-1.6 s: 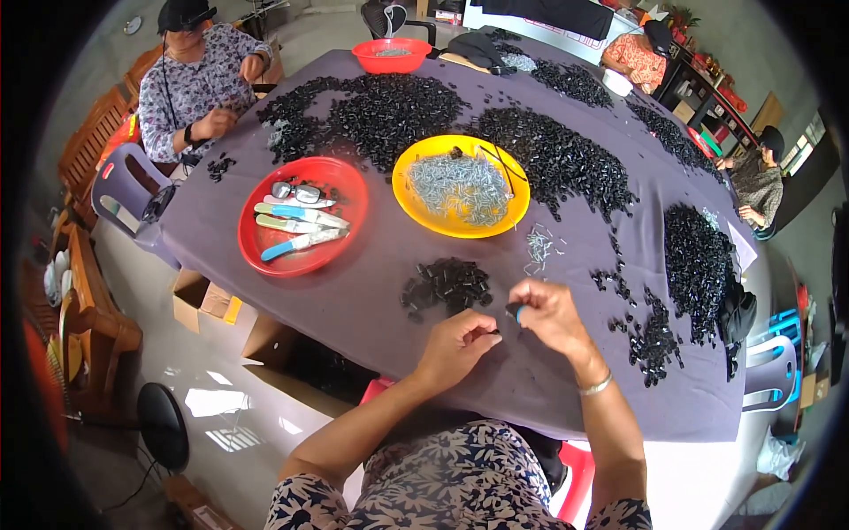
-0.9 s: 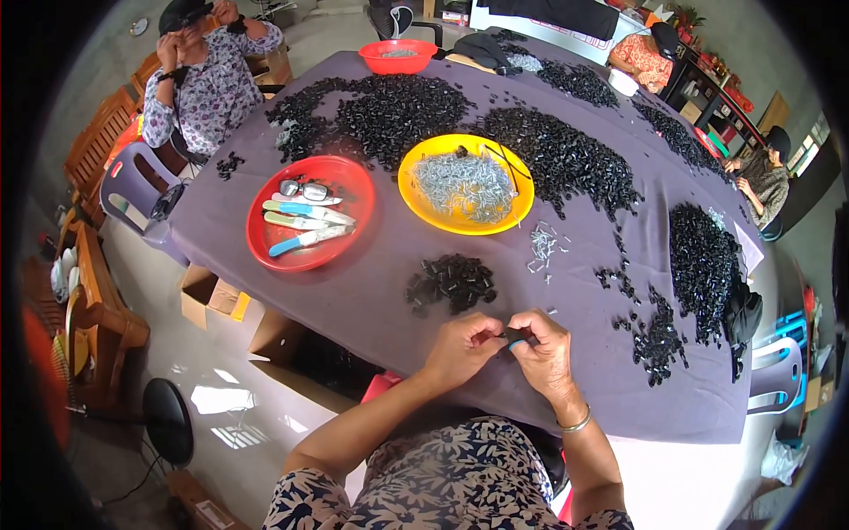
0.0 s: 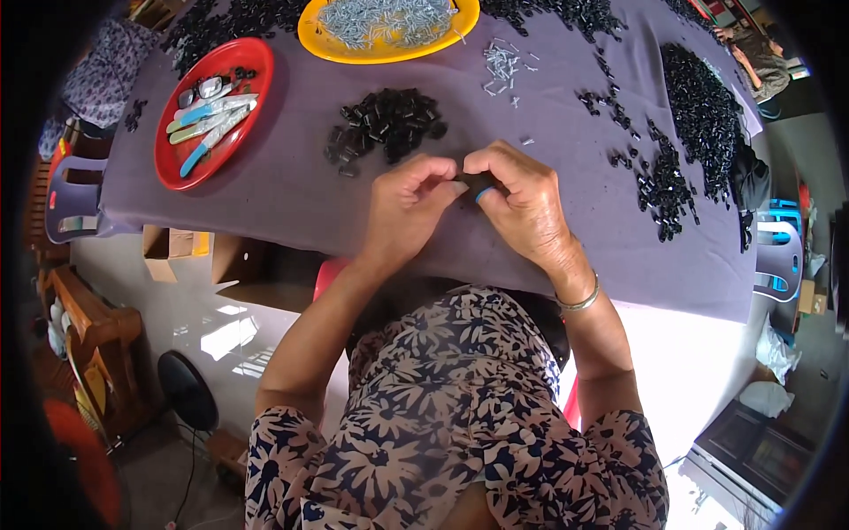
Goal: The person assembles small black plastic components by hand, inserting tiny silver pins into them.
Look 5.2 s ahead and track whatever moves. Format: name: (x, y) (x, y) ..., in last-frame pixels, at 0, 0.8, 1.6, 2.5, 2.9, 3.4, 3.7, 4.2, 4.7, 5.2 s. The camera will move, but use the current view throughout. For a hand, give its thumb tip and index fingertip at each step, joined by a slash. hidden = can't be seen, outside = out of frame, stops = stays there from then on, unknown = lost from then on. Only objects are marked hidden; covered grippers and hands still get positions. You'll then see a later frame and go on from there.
small black plastic component: hidden (547, 164) hidden hidden (470, 191) (470, 192) (467, 192) hidden hidden hidden
left hand: (457, 189)/(454, 177) (449, 192)/(450, 178) (454, 201)/(456, 189) (465, 200)/(465, 192) (468, 199)/(463, 194) (464, 198)/(467, 190) (462, 196)/(462, 190) (460, 209)/(466, 156) (455, 207)/(465, 152) (447, 209)/(462, 171)
right hand: (492, 183)/(474, 166) (491, 187)/(467, 170) (652, 143)/(645, 127) (522, 195)/(485, 174) (510, 192)/(479, 177) (504, 196)/(478, 186) (502, 195)/(473, 185) (480, 199)/(475, 201) (481, 189)/(464, 181) (452, 205)/(456, 199)

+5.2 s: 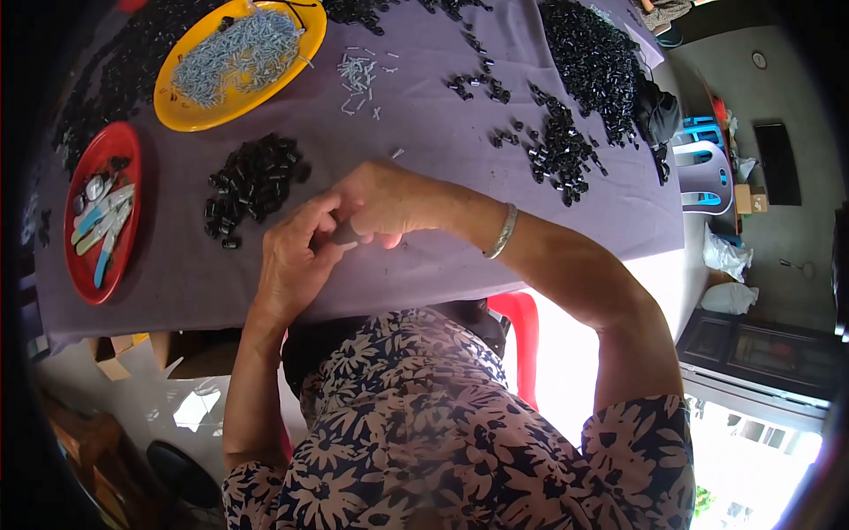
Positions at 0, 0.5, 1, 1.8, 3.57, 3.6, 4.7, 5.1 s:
left hand: (338, 243)/(339, 203) (304, 214)/(305, 197) (287, 204)/(284, 184) (296, 207)/(298, 196) (347, 222)/(345, 196) (345, 223)/(345, 197) (350, 219)/(336, 171) (350, 221)/(336, 168)
right hand: (338, 241)/(342, 231) (460, 181)/(437, 162) (544, 120)/(526, 105) (488, 104)/(477, 96) (396, 113)/(387, 109) (397, 113)/(388, 109) (392, 200)/(363, 198) (372, 199)/(353, 197)

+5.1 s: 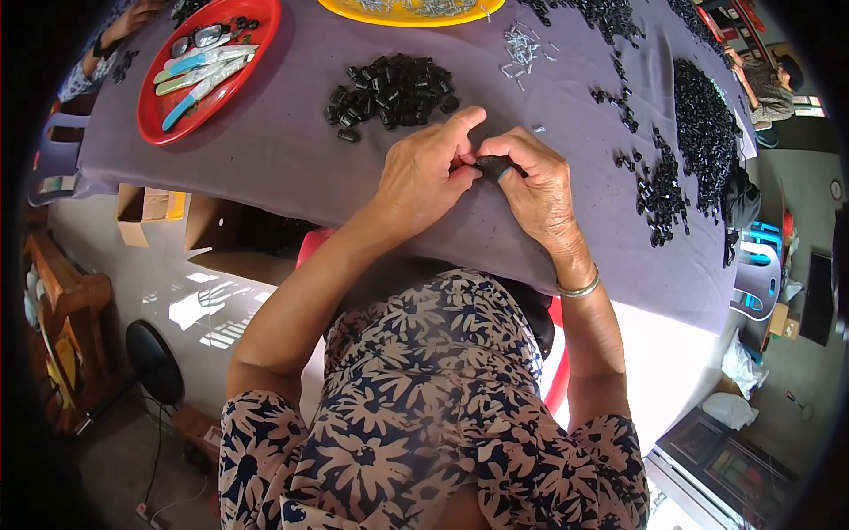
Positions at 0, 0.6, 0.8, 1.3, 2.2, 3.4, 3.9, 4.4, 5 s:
right hand: (498, 161)/(484, 150) (506, 172)/(486, 151) (495, 172)/(478, 155) (547, 173)/(536, 139) (646, 158)/(640, 144) (503, 168)/(486, 155) (497, 176)/(484, 160) (485, 185)/(478, 164) (474, 161)/(467, 159)

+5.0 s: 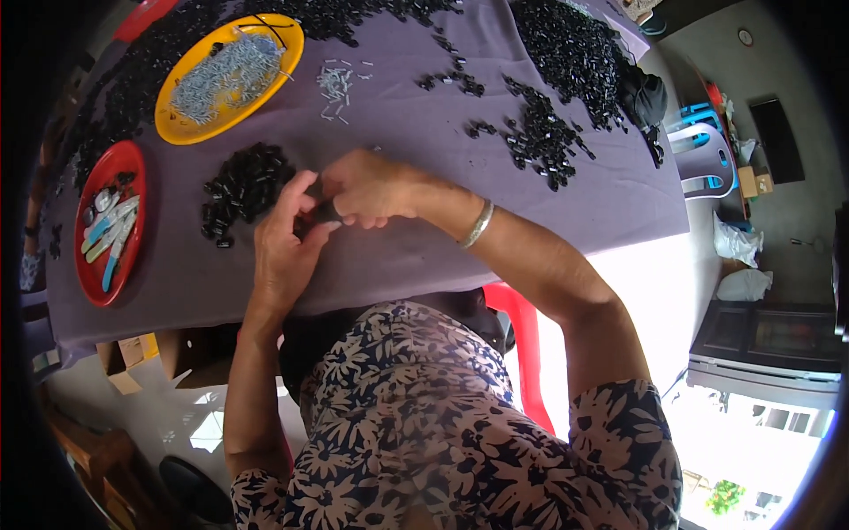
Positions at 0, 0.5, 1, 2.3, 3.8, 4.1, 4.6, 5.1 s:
left hand: (329, 226)/(312, 174) (316, 213)/(311, 180) (308, 204)/(298, 183) (344, 217)/(327, 219) (324, 205)/(317, 195) stops
right hand: (337, 207)/(333, 208) (358, 206)/(341, 203) (527, 96)/(513, 82) (468, 110)/(464, 101) (345, 176)/(329, 178) (343, 178)/(329, 178) (338, 180)/(328, 182) (355, 189)/(323, 189)

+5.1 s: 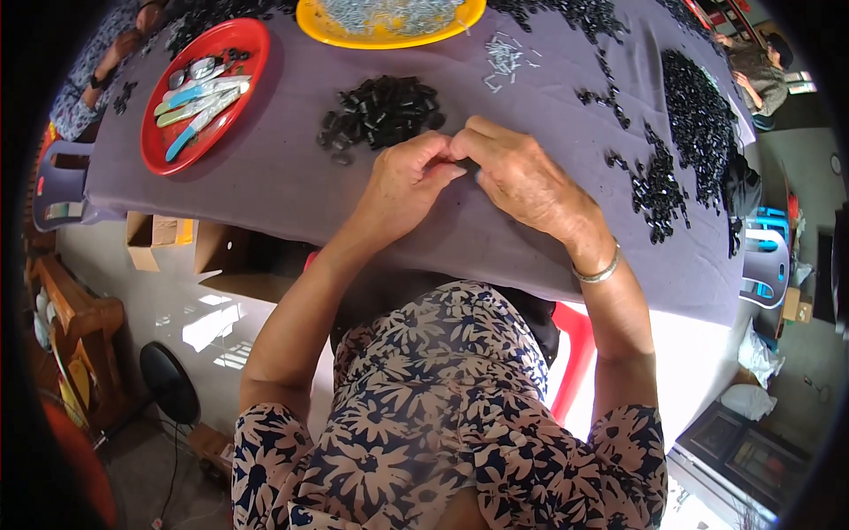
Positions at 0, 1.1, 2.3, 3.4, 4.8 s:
left hand: (457, 170)/(454, 157) (452, 178)/(456, 163) (458, 175)/(461, 160) (463, 179)/(454, 172) (458, 189)/(459, 146)
right hand: (492, 166)/(464, 152) (598, 106)/(588, 91) (530, 131)/(516, 118) (502, 179)/(473, 163) (482, 176)/(463, 171)

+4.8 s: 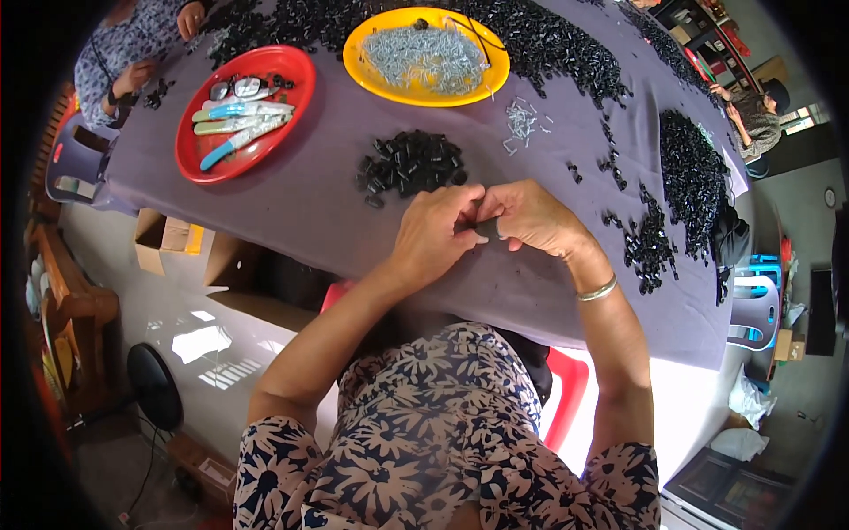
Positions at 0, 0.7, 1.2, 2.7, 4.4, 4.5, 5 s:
left hand: (475, 236)/(481, 198) (467, 234)/(480, 195) (437, 181)/(441, 159) (481, 224)/(485, 202) (528, 201)/(534, 153) stops
right hand: (497, 226)/(481, 221) (470, 230)/(469, 231) (558, 290)/(546, 275) (553, 195)/(540, 185) (542, 195)/(543, 193) (547, 201)/(541, 197) (547, 204)/(539, 201)

